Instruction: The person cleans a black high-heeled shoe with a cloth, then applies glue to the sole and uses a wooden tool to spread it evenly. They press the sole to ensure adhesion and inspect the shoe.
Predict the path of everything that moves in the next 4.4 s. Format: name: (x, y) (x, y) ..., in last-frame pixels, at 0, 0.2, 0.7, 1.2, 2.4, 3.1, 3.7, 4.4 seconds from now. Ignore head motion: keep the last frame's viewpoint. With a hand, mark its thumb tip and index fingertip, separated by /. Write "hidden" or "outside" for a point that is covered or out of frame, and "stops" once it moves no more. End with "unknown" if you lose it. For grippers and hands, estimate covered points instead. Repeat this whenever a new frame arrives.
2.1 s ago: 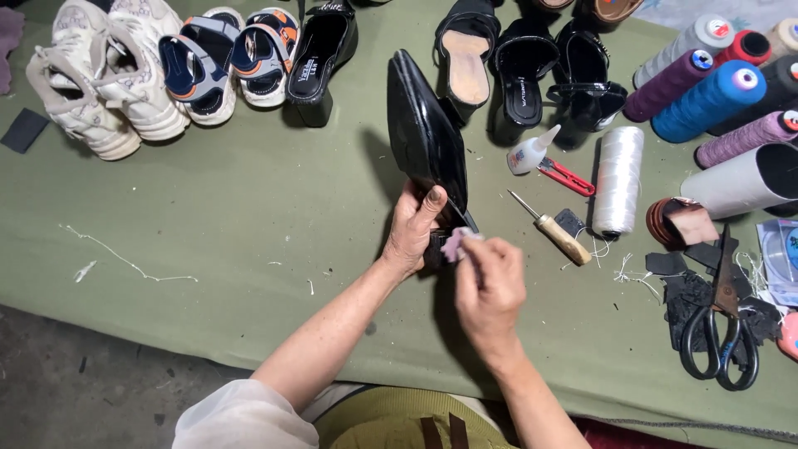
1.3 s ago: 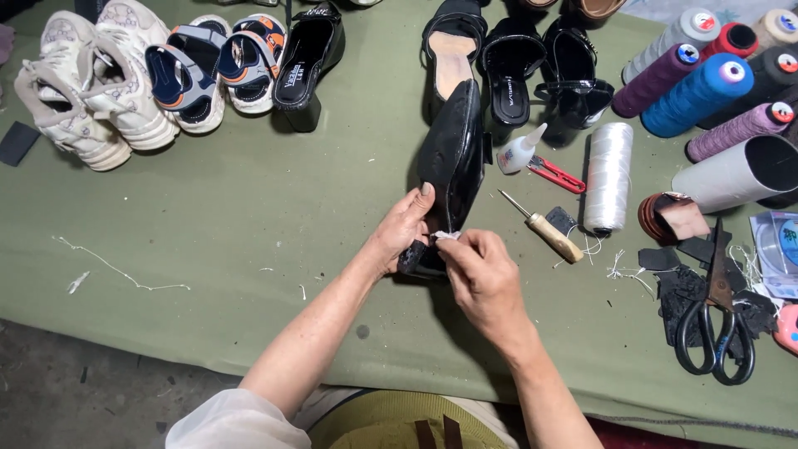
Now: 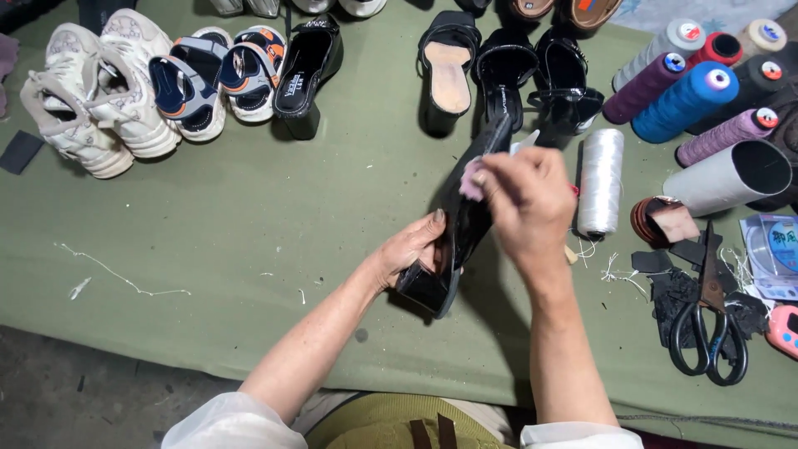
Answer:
black pointed high-heeled mule: (461, 218) (471, 226) (451, 210) (451, 208) (444, 197) (406, 175) (391, 168) (390, 167)
mauve cleaning cloth: (474, 180) (531, 126) (461, 200) (484, 233) hidden (409, 296) (405, 295) (461, 290)
left hand: (450, 208)/(469, 212) (444, 227)/(466, 234) (428, 211)/(456, 231) (432, 245)/(459, 238) (431, 214)/(463, 231) (380, 182)/(438, 199) (361, 170)/(425, 188) (357, 165)/(423, 181)
right hand: (481, 171)/(486, 159) (531, 116)/(539, 103) (472, 199)/(472, 185) (471, 222)/(473, 214) (433, 215)/(451, 204) (446, 313)/(413, 283) (429, 314)/(406, 295) (468, 265)/(455, 244)

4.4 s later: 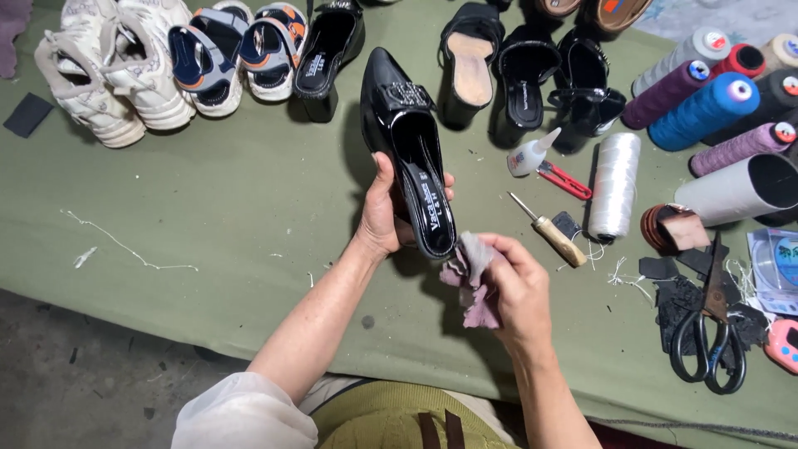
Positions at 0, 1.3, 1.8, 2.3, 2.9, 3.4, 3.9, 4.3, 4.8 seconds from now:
black pointed high-heeled mule: (409, 155) (421, 149) (474, 162) (446, 175) (451, 239) (457, 241) (451, 240) stops
mauve cleaning cloth: (471, 282) (468, 223) (505, 243) (497, 268) (510, 237) stops
wooden-handled awl: (552, 234) (552, 234) (552, 234) (552, 234) (548, 220) (538, 216) (530, 232) stops
left hand: (377, 149)/(441, 170) (444, 178)/(439, 187) (449, 173)/(479, 179) (418, 182)/(448, 183) (434, 251)/(427, 240) (441, 281)/(414, 234) (434, 280)/(411, 239) stops
right hand: (482, 257)/(470, 236) (455, 239)/(458, 222) (523, 229)/(524, 211) (504, 260)/(502, 236) (576, 212)/(574, 208) (538, 234)/(541, 221) (615, 217)/(617, 210) (560, 222)/(561, 203) (557, 234)/(567, 207)

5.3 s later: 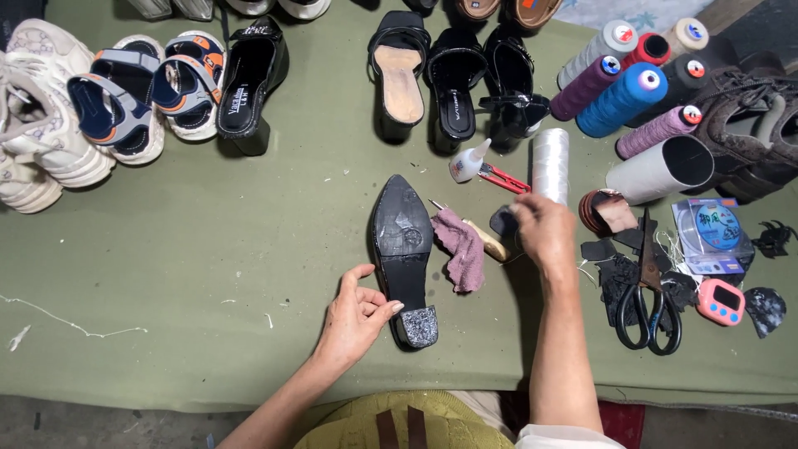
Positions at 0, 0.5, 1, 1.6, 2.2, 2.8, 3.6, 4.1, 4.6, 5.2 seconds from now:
left hand: (397, 305)/(369, 268) (396, 302)/(371, 268) (387, 301)/(361, 268) (397, 261)/(396, 240) (394, 241)/(382, 245) (395, 215)/(388, 221) (400, 210)/(398, 210) (399, 211)/(399, 210) stops
right hand: (517, 207)/(516, 200) (610, 195)/(612, 195) (458, 169)/(476, 154) (468, 171)/(482, 154) (474, 181)/(498, 154) (421, 237)/(422, 225) (423, 219)/(427, 220) (421, 219)/(425, 218) (474, 192)/(486, 180) (470, 190)/(489, 164)

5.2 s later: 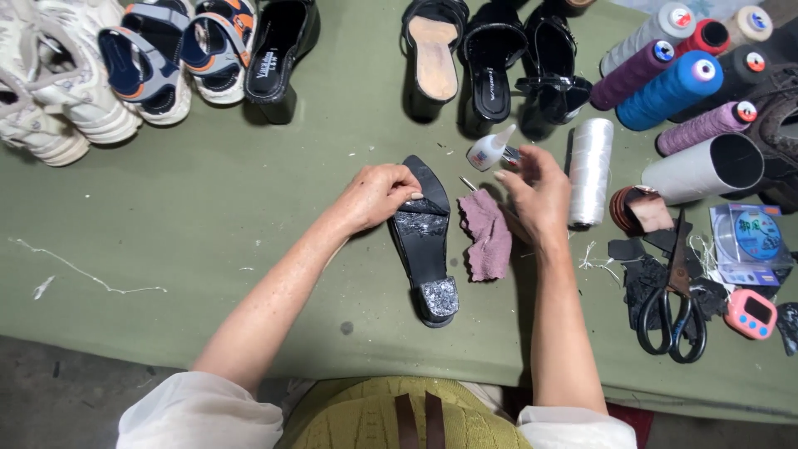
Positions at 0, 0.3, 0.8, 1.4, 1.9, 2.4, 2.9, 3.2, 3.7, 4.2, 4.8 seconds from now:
small white glue bottle: (487, 152) (490, 155) (480, 210) (532, 205) (491, 229) (465, 230) (451, 238) (449, 241) (459, 244) (472, 246) (446, 240)
translucent conical glue cap: (507, 133) (515, 137) (491, 187) (493, 158) (483, 163) stops
left hand: (417, 195)/(420, 191) (424, 217)/(425, 204) (494, 195)/(501, 177) (488, 169)/(482, 159) (411, 249)/(406, 210) (415, 201)/(411, 204) stops
right hand: (497, 177)/(519, 151) (480, 164)/(502, 145) (463, 230)/(479, 199) (520, 214)/(541, 191) (482, 241)/(499, 214) (461, 239)/(469, 215) (457, 247)/(454, 225) (451, 251)/(454, 229) (461, 255)/(464, 230) (468, 259)/(478, 233) (443, 253)/(449, 229)

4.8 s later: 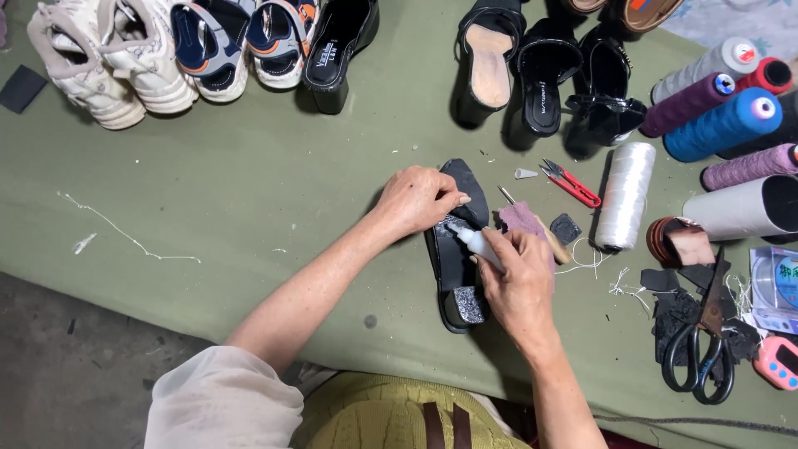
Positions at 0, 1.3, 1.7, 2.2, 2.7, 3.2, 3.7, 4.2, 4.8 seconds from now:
small white glue bottle: (481, 246) (503, 263) (484, 251) (549, 223) (550, 175) (558, 176) (556, 173) (565, 174) (566, 175)
translucent conical glue cap: (525, 173) (525, 173) (525, 173) (525, 173) (525, 173) (537, 165) (551, 156) (588, 155) (586, 159)
left hand: (460, 199)/(451, 208) (458, 200)/(453, 208) (459, 199)/(453, 208) (455, 209)/(459, 208) (449, 228)/(454, 220) (538, 166)/(536, 172) (545, 166)/(560, 151) (583, 159)/(600, 150) (571, 170)/(588, 148)
right hand: (476, 258)/(486, 235) (496, 275)/(509, 250) (480, 262)/(490, 239) (536, 238)/(562, 215) (538, 187)/(562, 172) (542, 188)/(566, 169) (541, 185)/(564, 167) (544, 185)/(566, 169) (546, 191)/(570, 169)

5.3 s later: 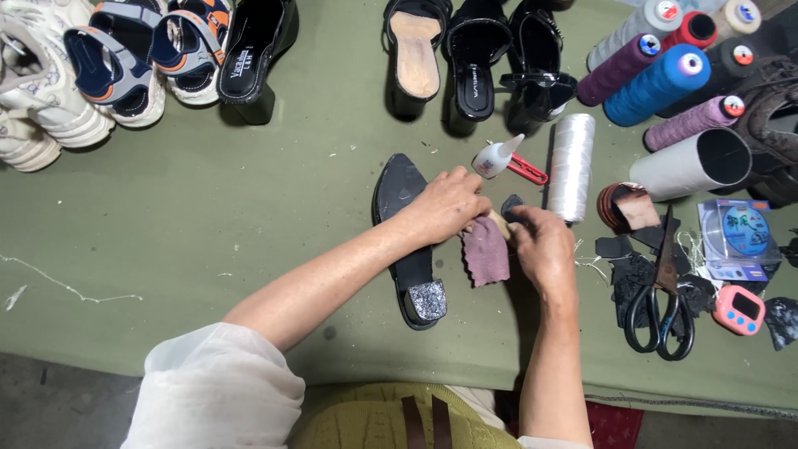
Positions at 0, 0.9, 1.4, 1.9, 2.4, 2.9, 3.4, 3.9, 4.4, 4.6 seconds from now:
black pointed high-heeled mule: (407, 249) (407, 249) (423, 243) stops
mauve cleaning cloth: (485, 247) (485, 215) stops
wooden-handled awl: (499, 223) (548, 231) (434, 215) (429, 202) (395, 209) (428, 203) (403, 215) (419, 212) (441, 205) (472, 205)
left hand: (469, 229)/(479, 212) (460, 193)/(471, 190) (406, 209)/(397, 183) (410, 212)/(400, 180) (409, 212)/(399, 183) (412, 210)/(405, 170) (410, 212)/(409, 172) (416, 216)/(408, 172) stops
right hand: (512, 225)/(511, 209) (539, 229)/(553, 230) (444, 216)/(458, 195) (438, 212)/(449, 186) (401, 223)/(408, 200) (446, 217)/(461, 189) (406, 223)/(414, 199) (421, 221)/(432, 198) (447, 209)/(456, 189) (488, 209)/(503, 187)

